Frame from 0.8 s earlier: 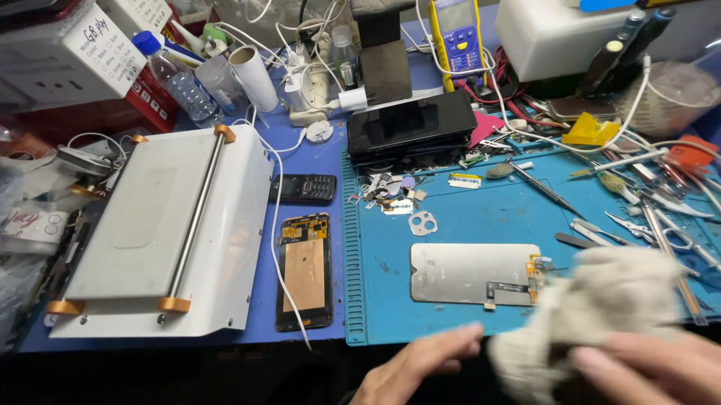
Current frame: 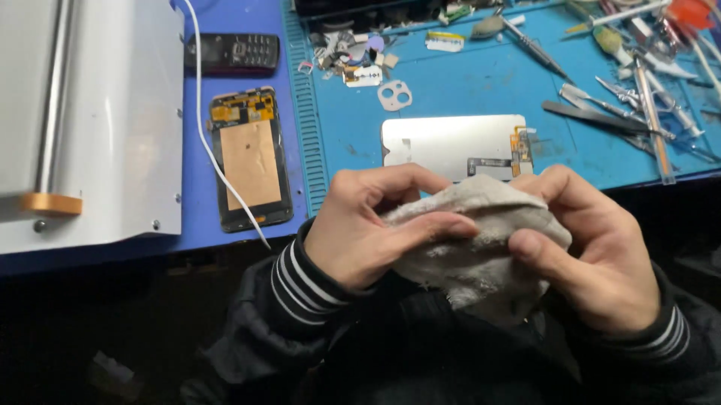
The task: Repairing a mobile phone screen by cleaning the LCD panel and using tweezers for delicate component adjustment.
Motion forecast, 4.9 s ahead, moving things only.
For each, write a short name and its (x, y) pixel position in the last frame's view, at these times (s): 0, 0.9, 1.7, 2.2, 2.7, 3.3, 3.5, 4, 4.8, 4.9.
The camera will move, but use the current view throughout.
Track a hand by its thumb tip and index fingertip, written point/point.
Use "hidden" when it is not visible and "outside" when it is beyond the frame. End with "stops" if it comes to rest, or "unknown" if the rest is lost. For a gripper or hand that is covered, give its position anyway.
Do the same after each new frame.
off-white cleaning cloth: (479, 242) (450, 256) (471, 257) (497, 250) (514, 247) (575, 218) (663, 207) (581, 235) (580, 247) (568, 230)
left hand: (464, 234)/(458, 213) (429, 186)/(439, 192) (453, 251)/(450, 179) (449, 213)/(457, 199) (475, 235)/(488, 242) (529, 271)/(514, 261) (510, 240)/(505, 217) (480, 219)/(483, 181) stops
right hand: (519, 246)/(523, 219) (496, 276)/(467, 206) (516, 262)/(487, 228) (545, 278)/(511, 208) (528, 245)/(533, 211) (555, 229)/(551, 204) (636, 218)/(635, 192) (587, 252)/(565, 228) (579, 263)/(575, 229) (587, 245)/(556, 220)

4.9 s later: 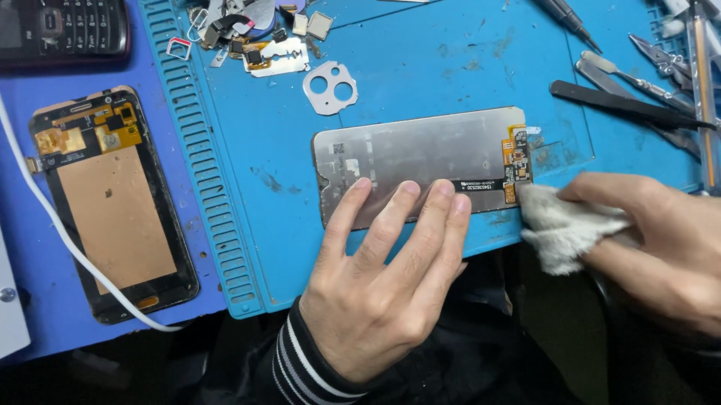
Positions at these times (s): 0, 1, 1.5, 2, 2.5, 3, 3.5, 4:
off-white cleaning cloth: (567, 225) (547, 199) (530, 183) (513, 164) (510, 145) (521, 150) (528, 153) (513, 160)
left hand: (454, 241)/(462, 201) (443, 231)/(453, 199) (444, 231)/(452, 204) (440, 239)/(444, 203) (439, 238)/(445, 206) stops
right hand: (588, 246)/(553, 211) (551, 216)/(550, 180) (549, 209)/(531, 176) (551, 200)/(506, 170) (562, 173)/(503, 154) (577, 174)/(511, 158) (582, 187)/(509, 157) (571, 184)/(505, 171)

